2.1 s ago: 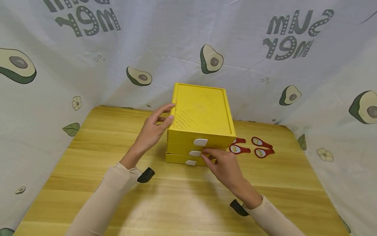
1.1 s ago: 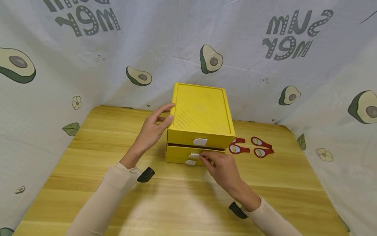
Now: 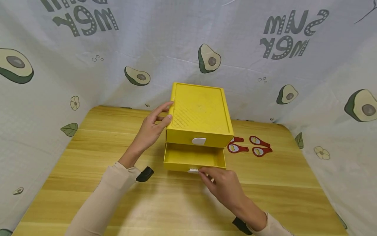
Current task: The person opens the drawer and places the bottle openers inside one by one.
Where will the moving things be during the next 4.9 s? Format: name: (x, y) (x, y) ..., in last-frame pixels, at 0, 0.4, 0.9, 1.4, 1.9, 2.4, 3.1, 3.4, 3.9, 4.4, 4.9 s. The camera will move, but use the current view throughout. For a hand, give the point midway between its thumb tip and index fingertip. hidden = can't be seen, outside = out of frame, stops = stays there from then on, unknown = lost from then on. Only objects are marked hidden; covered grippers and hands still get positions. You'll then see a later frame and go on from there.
yellow plastic drawer with white handle: (194, 159) (194, 161) (194, 164) (194, 167) stops
right hand: (206, 175) (206, 180) (206, 186) (205, 194) (205, 197) (215, 194) (242, 170) (248, 165) (259, 158) (265, 152) (266, 154)

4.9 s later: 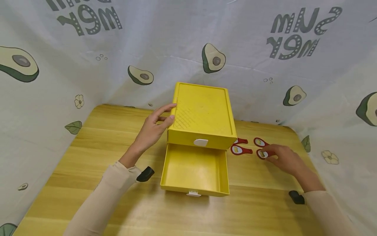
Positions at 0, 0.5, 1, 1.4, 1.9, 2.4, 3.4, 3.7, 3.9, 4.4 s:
red bottle opener: (265, 154) (265, 153) (265, 153) (265, 153) (266, 156) (265, 155) (252, 159) (246, 163) (241, 164) (223, 169)
right hand: (271, 157) (268, 156) (267, 157) (266, 156) (267, 158) (266, 157) (252, 162) (243, 165) (239, 167) (223, 172)

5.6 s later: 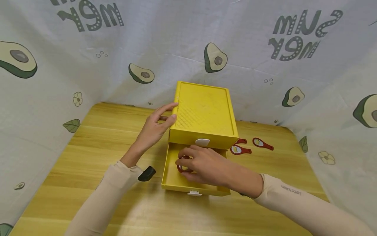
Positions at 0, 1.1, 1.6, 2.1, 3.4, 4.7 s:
right hand: (186, 171) (193, 170) (207, 169) (218, 169) (241, 155) (239, 153)

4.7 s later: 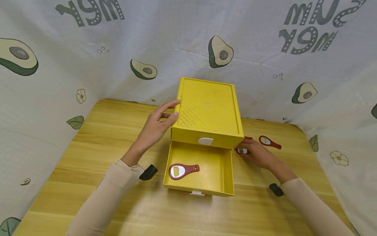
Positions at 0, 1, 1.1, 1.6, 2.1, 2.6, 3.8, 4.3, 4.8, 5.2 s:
red bottle opener: (244, 151) (245, 154) (245, 154) (246, 154) (248, 156) (248, 159) (224, 167) (211, 167) (210, 166) (205, 161)
right hand: (245, 152) (245, 155) (245, 155) (246, 155) (249, 157) (249, 160) (223, 172) (210, 172) (210, 172) (213, 165)

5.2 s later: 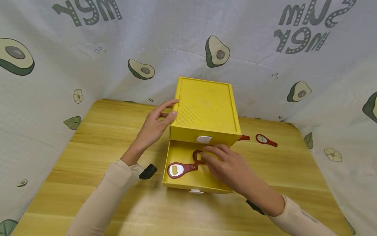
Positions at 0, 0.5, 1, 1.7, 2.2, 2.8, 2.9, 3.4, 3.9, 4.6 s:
yellow plastic drawer with white handle: (197, 168) (197, 168) (197, 168) (197, 168) (198, 167) (199, 162) (199, 161) (198, 152) (197, 149) (197, 148)
right hand: (212, 162) (221, 175) (220, 202) (210, 200) (209, 197) (210, 184) (210, 182) (211, 164) (212, 154) (213, 154)

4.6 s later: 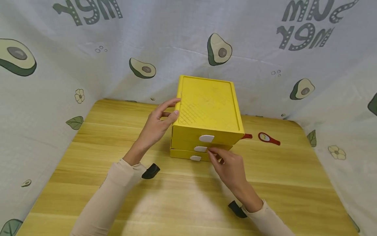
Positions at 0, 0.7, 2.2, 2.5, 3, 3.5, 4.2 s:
yellow plastic drawer with white handle: (196, 156) (195, 156) (196, 164) (197, 167) (197, 172) (197, 176) (196, 178)
right hand: (216, 154) (207, 160) (208, 181) (208, 188) (208, 199) (207, 211) (210, 211)

